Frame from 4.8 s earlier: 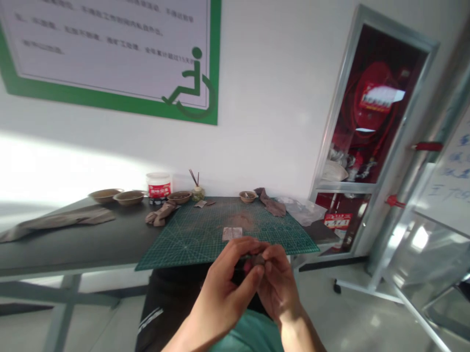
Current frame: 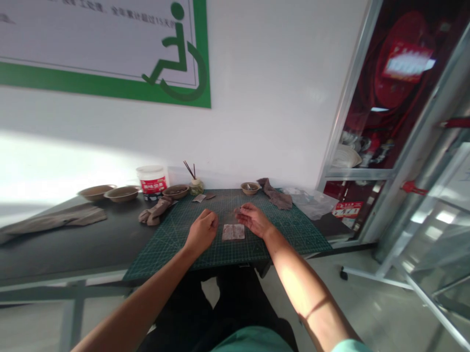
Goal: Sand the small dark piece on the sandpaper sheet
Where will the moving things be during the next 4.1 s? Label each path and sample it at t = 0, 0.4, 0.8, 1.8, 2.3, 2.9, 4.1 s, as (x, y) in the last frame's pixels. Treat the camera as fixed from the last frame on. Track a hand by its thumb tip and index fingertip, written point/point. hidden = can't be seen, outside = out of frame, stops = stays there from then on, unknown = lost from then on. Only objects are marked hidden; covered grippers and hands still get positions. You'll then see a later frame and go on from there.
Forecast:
small dark flat piece: (238, 211) (235, 219) (231, 229) (231, 230) (234, 227) (232, 234) (234, 233)
left hand: (221, 219)/(218, 222) (226, 232)/(224, 226) (226, 234)/(225, 226) unknown
right hand: (242, 206)/(238, 205) (234, 216)/(232, 214) (227, 231)/(225, 226) (230, 233)/(234, 232) (232, 232)/(236, 232) (231, 237)/(234, 236) (231, 236)/(234, 233)

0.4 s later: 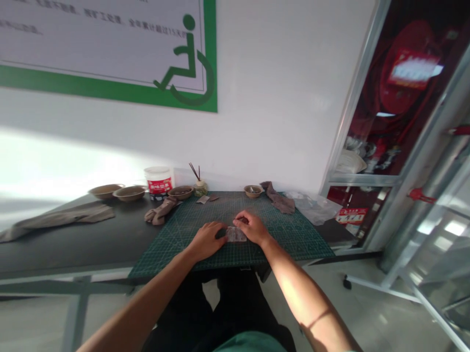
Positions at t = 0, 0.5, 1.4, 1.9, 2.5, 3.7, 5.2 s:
small dark flat piece: (238, 221) (234, 231) (234, 232) (237, 229) (234, 236) (236, 235) (237, 230)
right hand: (237, 219)/(235, 216) (230, 233)/(228, 228) (233, 234)/(237, 234) (234, 234)/(238, 234) (233, 239)/(236, 238) (233, 238)/(236, 235) (235, 233)/(238, 233)

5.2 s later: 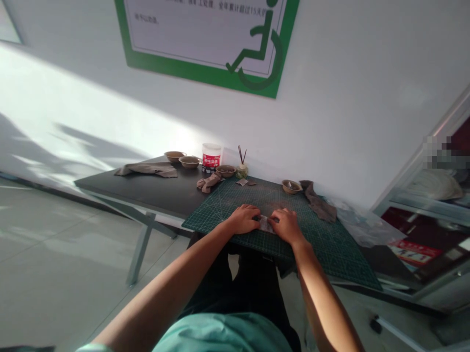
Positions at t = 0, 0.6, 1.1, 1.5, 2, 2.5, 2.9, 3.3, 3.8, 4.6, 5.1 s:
small dark flat piece: (269, 219) (265, 224) (263, 218) (267, 219) (268, 229) (267, 218) (270, 218) (270, 216) (270, 218) (272, 217) (273, 228)

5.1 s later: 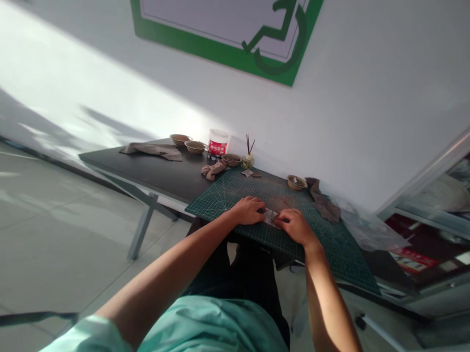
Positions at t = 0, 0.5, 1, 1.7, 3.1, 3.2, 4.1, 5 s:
small dark flat piece: (275, 220) (273, 217) (268, 209) (296, 209) (288, 238) (287, 217) (277, 205) (276, 201)
right hand: (273, 216)/(275, 220) (272, 217)/(273, 219) (272, 213)/(272, 217) (296, 215)/(294, 206) (297, 243)/(293, 239) (291, 226)/(287, 220) (277, 208)/(275, 210) (277, 203)/(278, 206)

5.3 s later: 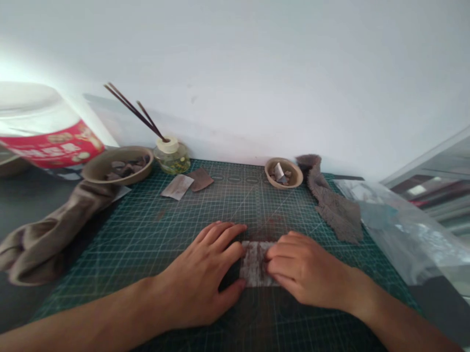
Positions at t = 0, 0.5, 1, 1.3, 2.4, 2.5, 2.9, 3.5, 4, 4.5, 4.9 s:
small dark flat piece: (266, 260) (259, 254) (251, 271) (254, 263) (258, 244) (259, 267) (253, 273) (259, 270) (260, 240) (252, 273) (257, 243)
right hand: (269, 269)/(273, 278) (264, 270)/(267, 277) (263, 264)/(264, 273) (268, 260)/(268, 269) (263, 257)/(264, 265) (262, 266)/(265, 275) (267, 268)/(270, 278) (268, 265)/(269, 275) (265, 256)/(265, 263) (266, 264)/(267, 273) (267, 253)/(268, 262)

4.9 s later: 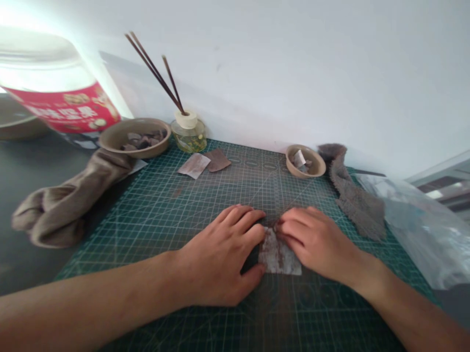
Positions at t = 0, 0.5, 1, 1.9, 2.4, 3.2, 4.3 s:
small dark flat piece: (276, 230) (270, 261) (284, 231) (280, 235) (270, 254) (285, 239) (270, 245)
right hand: (287, 241)/(287, 251) (283, 255)/(285, 264) (285, 244)/(287, 252) (284, 248)/(285, 257) (283, 253)/(283, 261) (286, 249)/(290, 259) (280, 250)/(283, 257)

